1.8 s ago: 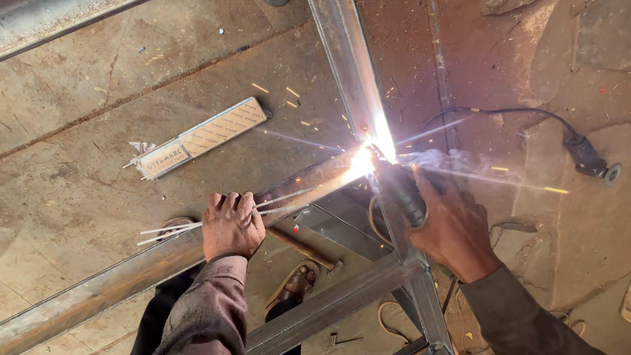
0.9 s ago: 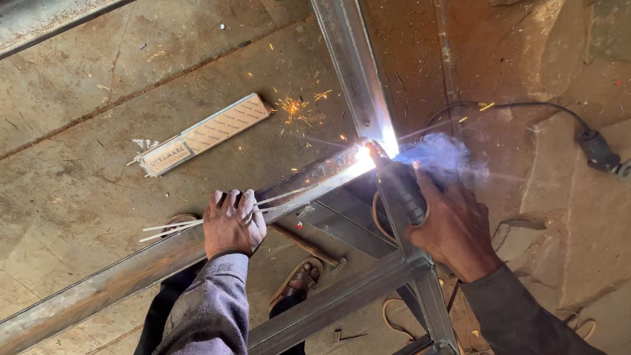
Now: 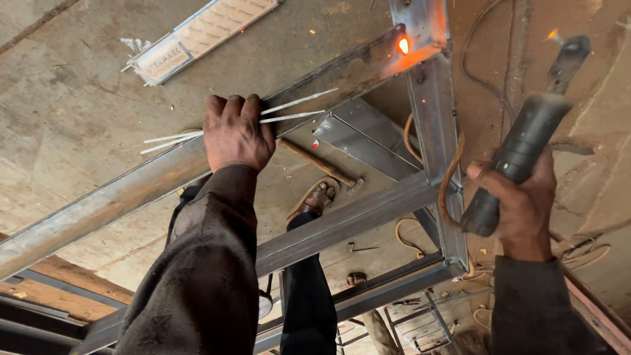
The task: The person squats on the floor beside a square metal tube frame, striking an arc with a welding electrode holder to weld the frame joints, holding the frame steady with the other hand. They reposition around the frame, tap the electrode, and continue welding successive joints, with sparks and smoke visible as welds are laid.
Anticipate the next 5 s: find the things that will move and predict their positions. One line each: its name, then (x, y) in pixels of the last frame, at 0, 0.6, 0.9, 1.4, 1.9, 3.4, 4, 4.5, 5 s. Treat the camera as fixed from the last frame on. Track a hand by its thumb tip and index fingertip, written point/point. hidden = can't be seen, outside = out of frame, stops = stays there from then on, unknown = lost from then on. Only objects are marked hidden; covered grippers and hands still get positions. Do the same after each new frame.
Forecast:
black welding electrode holder: (525, 138) (544, 295) outside outside outside outside outside outside outside
thin grey spare welding rods: (237, 122) (251, 151) (280, 227) outside hidden hidden outside outside outside
left hand: (262, 117)/(255, 102) (288, 141)/(281, 126) (326, 231)/(331, 220) outside unknown
right hand: (476, 166)/(507, 144) (496, 316)/(509, 280) outside outside outside outside outside outside outside

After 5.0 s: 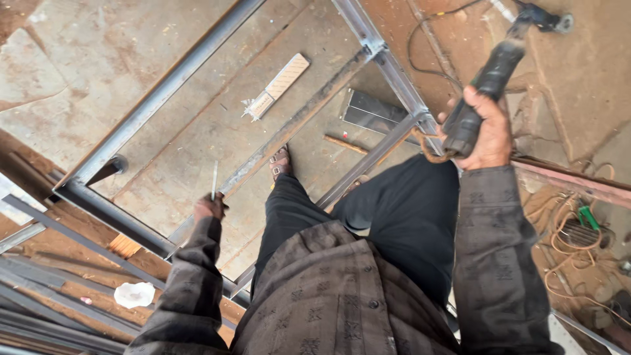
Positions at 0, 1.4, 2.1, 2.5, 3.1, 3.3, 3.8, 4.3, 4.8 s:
black welding electrode holder: (486, 87) (348, 80) (341, 61) (334, 62) (316, 49) (284, 49) (318, 69) (309, 51) (310, 52)
thin grey welding rod: (501, 10) (335, 12) (337, 6) (336, 14) outside outside (325, 6) outside outside
left hand: (225, 177)/(227, 186) (212, 63)/(186, 40) (204, 68)/(178, 41) (218, 62)/(191, 39) (244, 37)/(217, 22) stops
right hand: (472, 92)/(474, 87) (329, 87)/(360, 77) (322, 75)/(357, 62) (311, 77)/(350, 64) (294, 60)/(333, 52) (277, 71)/(295, 44) (307, 62)/(317, 61) (286, 60)/(325, 56) (287, 62)/(325, 57)

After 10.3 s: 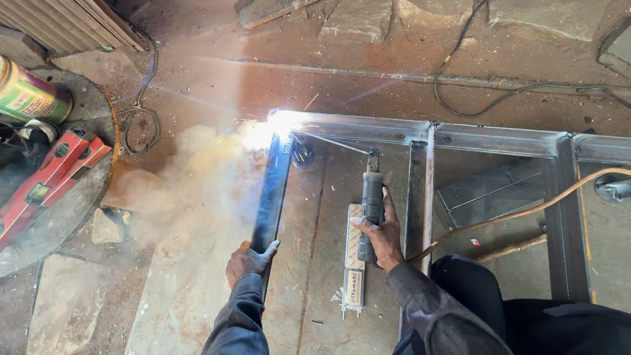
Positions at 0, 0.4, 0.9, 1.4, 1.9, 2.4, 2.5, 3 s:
right hand: (353, 222)/(382, 186) (353, 222)/(382, 186) (358, 228)/(396, 185) (356, 225)/(396, 183) (351, 222)/(392, 180) (351, 225)/(390, 181) (351, 225)/(390, 182) (347, 223)/(383, 182)

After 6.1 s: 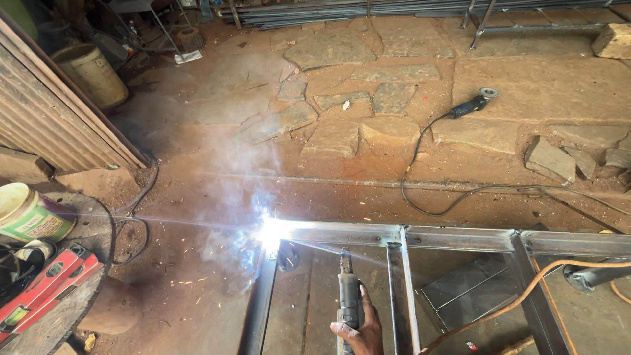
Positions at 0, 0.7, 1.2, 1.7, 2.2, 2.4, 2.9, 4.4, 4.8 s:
thin grey welding rod: (310, 246) (312, 245) (320, 254) (317, 252) (304, 250) stops
left hand: (268, 336)/(241, 348) outside outside outside outside outside outside outside outside
right hand: (335, 324)/(364, 281) (337, 329)/(367, 281) (335, 332)/(369, 282) stops

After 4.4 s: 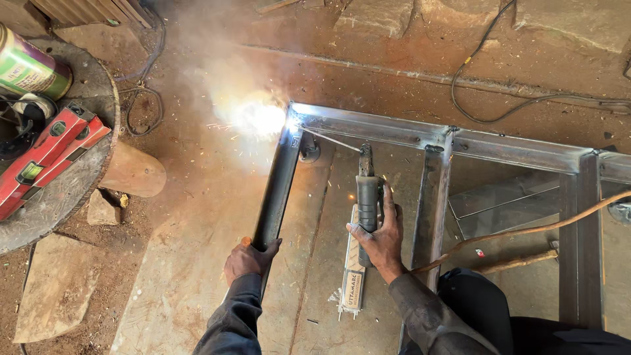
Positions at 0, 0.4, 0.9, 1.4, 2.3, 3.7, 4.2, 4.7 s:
black welding electrode holder: (367, 199) (367, 198) (357, 198) (345, 203) stops
thin grey welding rod: (328, 139) (329, 138) (316, 139) (309, 146) stops
right hand: (350, 228)/(388, 184) (348, 226)/(389, 184) (348, 229)/(381, 185) (347, 231)/(366, 188) stops

